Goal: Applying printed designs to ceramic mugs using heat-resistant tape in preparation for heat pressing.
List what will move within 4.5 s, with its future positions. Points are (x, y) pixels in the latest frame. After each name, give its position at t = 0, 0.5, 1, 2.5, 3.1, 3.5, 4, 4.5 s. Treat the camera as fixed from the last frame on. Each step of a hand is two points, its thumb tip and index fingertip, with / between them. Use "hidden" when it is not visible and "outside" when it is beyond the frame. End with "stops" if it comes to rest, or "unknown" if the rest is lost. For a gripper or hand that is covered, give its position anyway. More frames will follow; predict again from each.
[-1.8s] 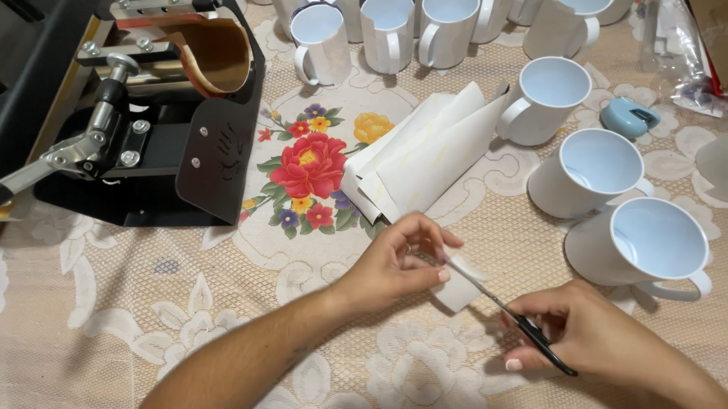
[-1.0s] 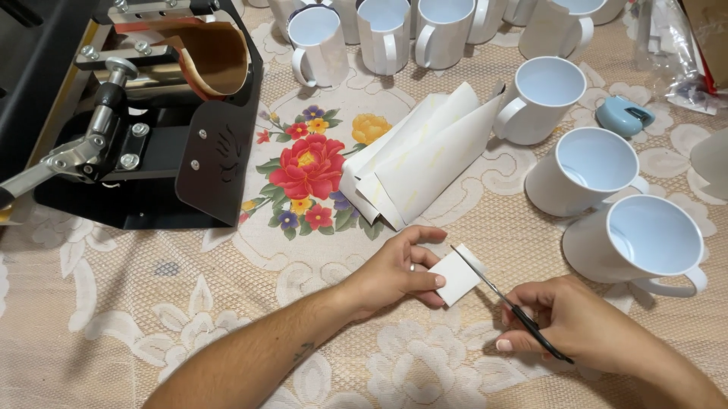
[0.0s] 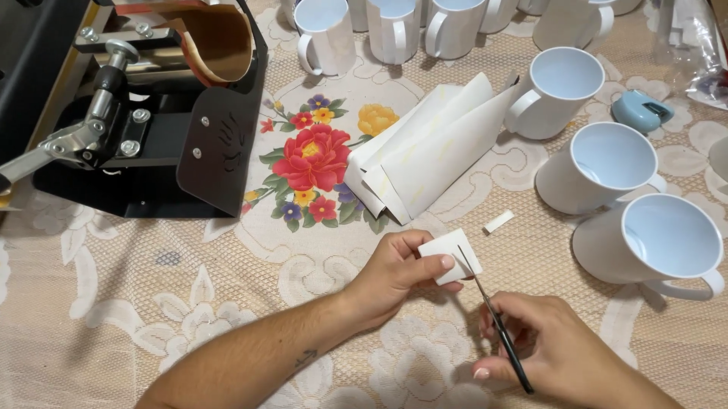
black-handled scissors: (497, 322) (499, 320) (499, 316) (562, 320) (555, 311) (545, 300) (519, 296) (520, 288)
white square of tape: (450, 257) (452, 258) (451, 268) (473, 276) stops
thin translucent tape strip: hidden hidden hidden (512, 256) (469, 248) (457, 266) (462, 283) (467, 306)
left hand: (452, 261)/(451, 261) (453, 265)/(449, 268) (456, 270)/(453, 271) (483, 241)/(490, 230) (461, 245)/(461, 247) (435, 266)/(434, 267) (440, 280)/(444, 279) (449, 304)/(455, 307)
right hand: (469, 375)/(488, 342) (467, 374)/(492, 343) (468, 370)/(484, 341) (530, 349)/(562, 337) (509, 347)/(537, 302) (515, 338)/(545, 289) (516, 314)/(521, 291) (463, 313)/(463, 289)

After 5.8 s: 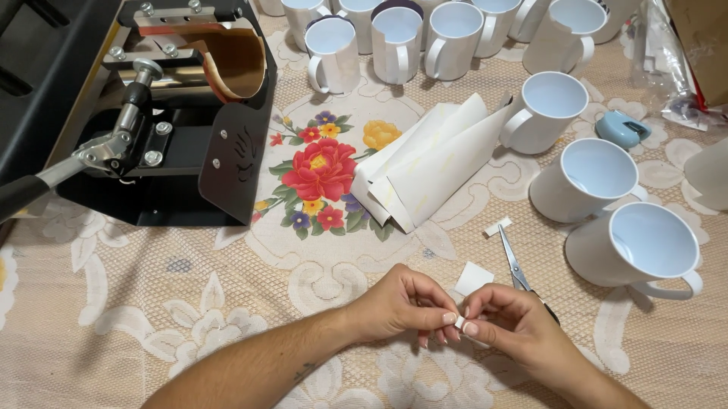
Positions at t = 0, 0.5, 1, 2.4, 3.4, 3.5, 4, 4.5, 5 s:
thin translucent tape strip: (460, 323) (463, 302) (454, 287) hidden (473, 270) (472, 268) (458, 256) stops
left hand: (454, 319)/(458, 320) (458, 311)/(459, 314) (443, 283)/(443, 283) (455, 281)/(459, 278) (450, 266)/(453, 266) (449, 265)/(448, 265) (436, 253)/(439, 255) (437, 257)/(441, 256) (435, 259)/(437, 260)
right hand: (463, 328)/(466, 322) (476, 325)/(465, 313) (510, 325)/(549, 285) (631, 261)/(621, 265) (503, 275)/(488, 276) (505, 275)/(487, 275) (653, 343)/(635, 274) (607, 337)/(609, 295) (525, 329)/(525, 278)

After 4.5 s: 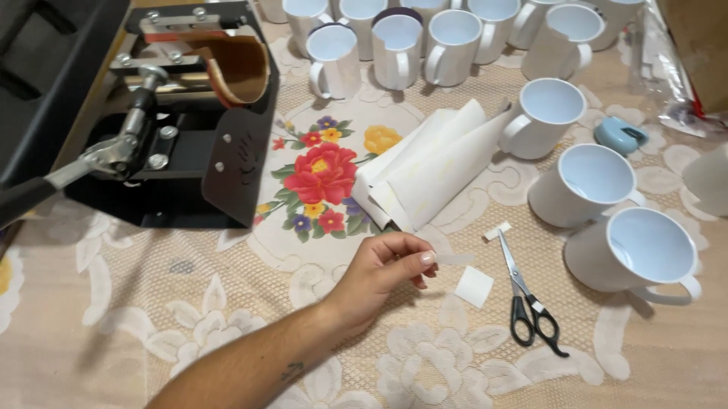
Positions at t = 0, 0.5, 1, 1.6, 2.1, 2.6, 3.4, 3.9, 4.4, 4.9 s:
black-handled scissors: (523, 293) (518, 294) (523, 301) (506, 332) (475, 337) (476, 334) (467, 318) (550, 315) (545, 382) (545, 382)
thin translucent tape strip: (454, 258) (452, 260) (453, 258) (452, 254) (460, 267) (461, 264) (433, 261) (444, 267) (452, 271) hidden
left hand: (433, 257)/(438, 257) (431, 260)/(434, 261) (431, 260)/(435, 261) (424, 263)/(436, 258) (426, 276)/(439, 266) (429, 279)/(439, 266) (430, 264)/(420, 220) (433, 276)/(430, 230) (438, 294)/(442, 274) (432, 279)/(423, 230)
right hand: (599, 337)/(602, 295) (521, 330)/(522, 281) (553, 332)/(542, 287) (477, 378)/(483, 345) (443, 376)/(460, 354) (448, 367)/(464, 347) (487, 332)/(476, 313) (524, 347)/(560, 315) (472, 323)/(471, 304) (465, 304)/(464, 299)

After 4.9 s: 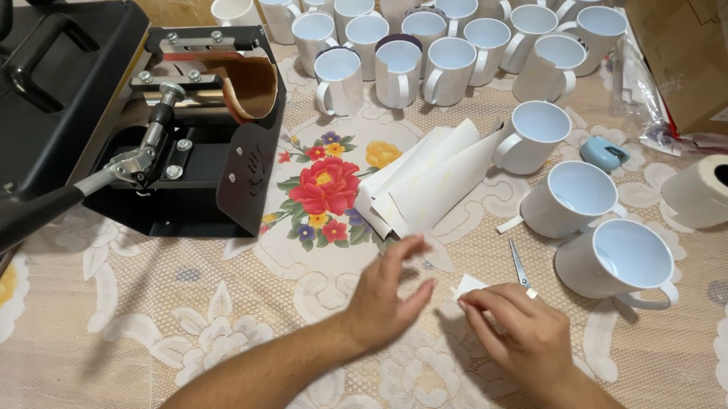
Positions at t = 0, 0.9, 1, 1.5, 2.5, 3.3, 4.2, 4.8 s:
purple patterned transfer sheet: (442, 183) (454, 180) (455, 180) (470, 181) (577, 183) (455, 299) (411, 275) (391, 286)
white ceramic mug: (615, 260) (615, 260) (615, 260) (615, 260) (615, 260) (615, 260) (539, 303) (426, 282)
left hand: (435, 282)/(427, 235) (417, 216)/(410, 165) (422, 214)/(414, 167) (428, 247)/(432, 188) (422, 225)/(380, 164) (408, 268)/(371, 190) (369, 254)/(322, 198) (377, 271)/(365, 222)
right hand: (466, 305)/(466, 300) (488, 255)/(503, 196) (489, 251)/(504, 192) (449, 236)/(502, 186) (615, 275)/(680, 244) (575, 319)/(578, 285) (581, 336)/(635, 260) (451, 286)/(479, 224)

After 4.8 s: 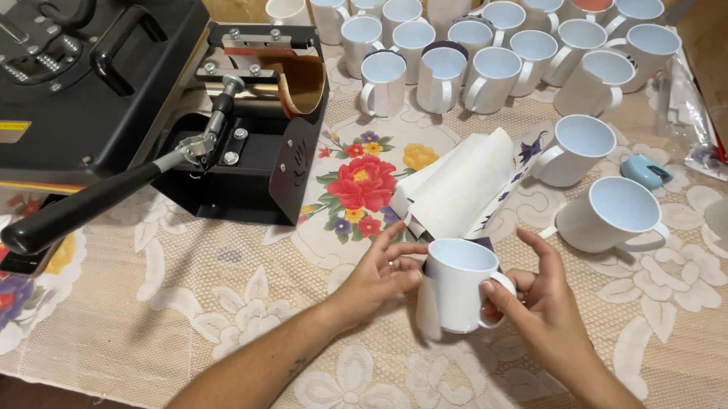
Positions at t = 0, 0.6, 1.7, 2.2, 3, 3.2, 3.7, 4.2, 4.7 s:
purple patterned transfer sheet: (430, 284) (461, 266) (396, 305) (375, 201) (367, 240) (371, 232) (359, 225) (401, 199) (402, 207)
white ceramic mug: (460, 284) (431, 296) (415, 288) (388, 203) (377, 244) (381, 239) (370, 232) (415, 202) (413, 211)
white ceramic mug: (574, 151) (574, 151) (574, 151) (574, 151) (574, 151) (574, 151) (574, 151) (574, 151) (549, 138)
left hand: (415, 268)/(403, 221) (424, 299)/(398, 225) (411, 301)/(386, 212) (370, 182)/(364, 154) (383, 224)/(402, 184) (381, 216)/(402, 178) (365, 212)/(405, 163) (404, 177)/(422, 173) (404, 181)/(422, 178)
right hand: (488, 289)/(518, 232) (464, 310)/(491, 251) (529, 271)/(566, 226) (520, 220)/(551, 160) (455, 217)/(480, 162) (447, 218)/(477, 163) (432, 227)/(476, 162) (529, 172)/(555, 115) (564, 162)/(582, 90)

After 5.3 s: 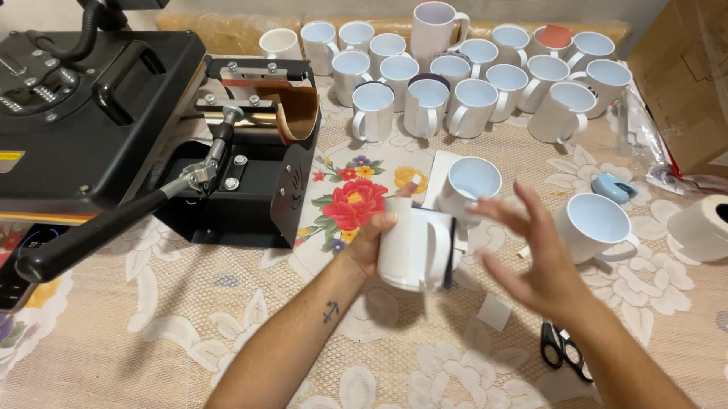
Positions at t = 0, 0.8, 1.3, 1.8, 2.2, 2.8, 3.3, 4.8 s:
purple patterned transfer sheet: (398, 241) (452, 280) (463, 294) (463, 295) (464, 296) (466, 303) (467, 302) (453, 284)
white ceramic mug: (415, 248) (457, 304) (459, 315) (456, 317) (456, 317) (462, 324) (463, 323) (451, 306)
left hand: (396, 219)/(418, 188) (444, 368)/(427, 244) (450, 350)/(444, 289) (451, 349)/(443, 288) (452, 351)/(439, 284) (458, 357)/(442, 289) (459, 357)/(442, 284) (446, 341)/(414, 260)
right hand: (480, 253)/(509, 177) (479, 342)/(517, 274) (477, 368)/(543, 288) (488, 352)/(527, 311) (487, 359)/(533, 301) (496, 315)/(515, 302) (497, 311)/(518, 300) (474, 351)/(500, 290)

